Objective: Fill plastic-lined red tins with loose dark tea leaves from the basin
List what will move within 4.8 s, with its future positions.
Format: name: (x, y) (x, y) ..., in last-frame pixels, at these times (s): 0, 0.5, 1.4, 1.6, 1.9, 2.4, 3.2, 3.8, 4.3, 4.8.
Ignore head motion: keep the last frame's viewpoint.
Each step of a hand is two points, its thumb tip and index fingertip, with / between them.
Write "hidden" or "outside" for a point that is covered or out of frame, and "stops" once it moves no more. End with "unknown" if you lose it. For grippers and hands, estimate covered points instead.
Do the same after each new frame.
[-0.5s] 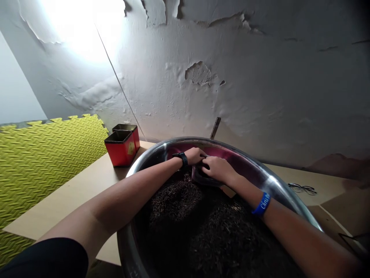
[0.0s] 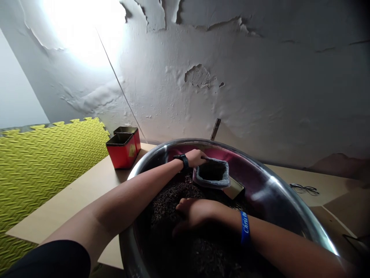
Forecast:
right hand: (177, 237)/(177, 213) (192, 170)/(194, 171) (175, 228)/(177, 223) (178, 205)/(183, 203) (200, 169)/(201, 168) unknown

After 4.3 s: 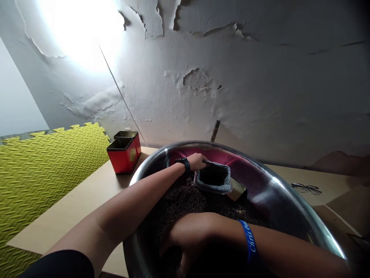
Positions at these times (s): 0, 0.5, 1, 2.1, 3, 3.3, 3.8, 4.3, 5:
left hand: (208, 165)/(210, 165) (205, 165)/(209, 166) (205, 165)/(207, 166) (216, 164)/(218, 164) (204, 167)/(209, 167) stops
right hand: outside/(158, 262) (198, 189)/(192, 183) (189, 193)/(192, 193) (189, 226)/(190, 221) outside/(164, 257) outside/(165, 268) (201, 191)/(191, 180) (209, 182)/(205, 179) (209, 176)/(207, 176)

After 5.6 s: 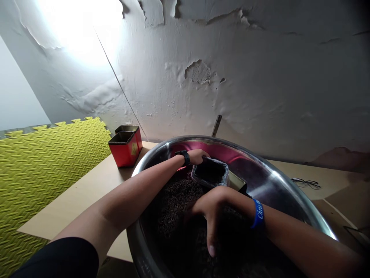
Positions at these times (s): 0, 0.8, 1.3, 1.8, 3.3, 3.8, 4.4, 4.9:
plastic-lined red tin: (210, 174) (210, 173) (210, 170) stops
left hand: (201, 160)/(210, 160) (205, 160)/(209, 160) (204, 156)/(204, 157) stops
right hand: (217, 257)/(194, 239) (207, 178)/(198, 171) (200, 164)/(200, 166) (217, 168)/(207, 169) (194, 195)/(191, 199) (195, 193)/(188, 200) (200, 194)/(202, 198) (196, 197)/(199, 203)

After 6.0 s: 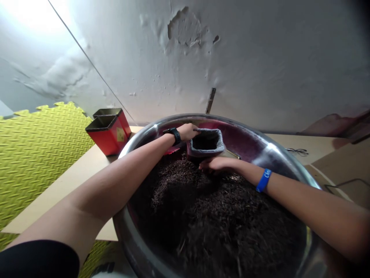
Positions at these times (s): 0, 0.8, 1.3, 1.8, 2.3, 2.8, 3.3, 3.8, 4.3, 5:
plastic-lined red tin: (205, 144) (205, 145) (205, 150) (205, 153) stops
right hand: (199, 166)/(200, 170) (188, 186)/(187, 184) (202, 140)/(205, 147) (203, 137)/(206, 145) (195, 150)/(195, 152) (199, 152)/(197, 153) (197, 154)/(194, 156) (203, 151)/(197, 152) (207, 149)/(198, 150) (202, 151)/(197, 155)

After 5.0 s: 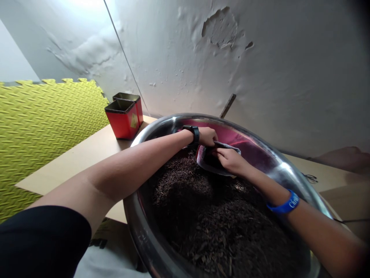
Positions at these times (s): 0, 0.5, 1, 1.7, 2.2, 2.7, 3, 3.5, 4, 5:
handful of dark tea leaves: hidden hidden hidden (188, 197) (194, 182) (215, 154) (216, 152) (213, 154) (213, 154) (216, 154)
right hand: (215, 153)/(208, 156) (210, 154)/(204, 153) (189, 224)/(172, 185) (189, 213)/(173, 193) (193, 192)/(180, 177) (207, 164)/(203, 152) (212, 157)/(207, 147) (213, 158)/(207, 148) (213, 158)/(207, 148) (218, 157)/(209, 148)

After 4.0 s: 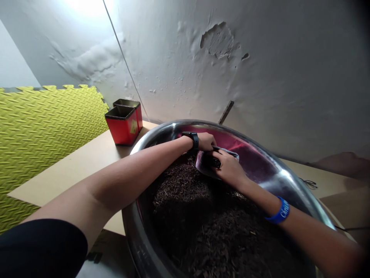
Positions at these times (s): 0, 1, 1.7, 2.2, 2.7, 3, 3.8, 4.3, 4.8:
handful of dark tea leaves: (213, 161) (216, 161) (217, 160) (220, 159) (218, 161) (219, 161) (224, 160) (222, 161) (217, 165)
right hand: (213, 165)/(207, 155) (217, 164)/(209, 155) (214, 163)/(213, 156) (217, 160)/(214, 152) (223, 165)/(210, 154) (217, 164)/(207, 155) (218, 158)/(211, 150) (214, 163)/(212, 158) (210, 169)/(208, 163)

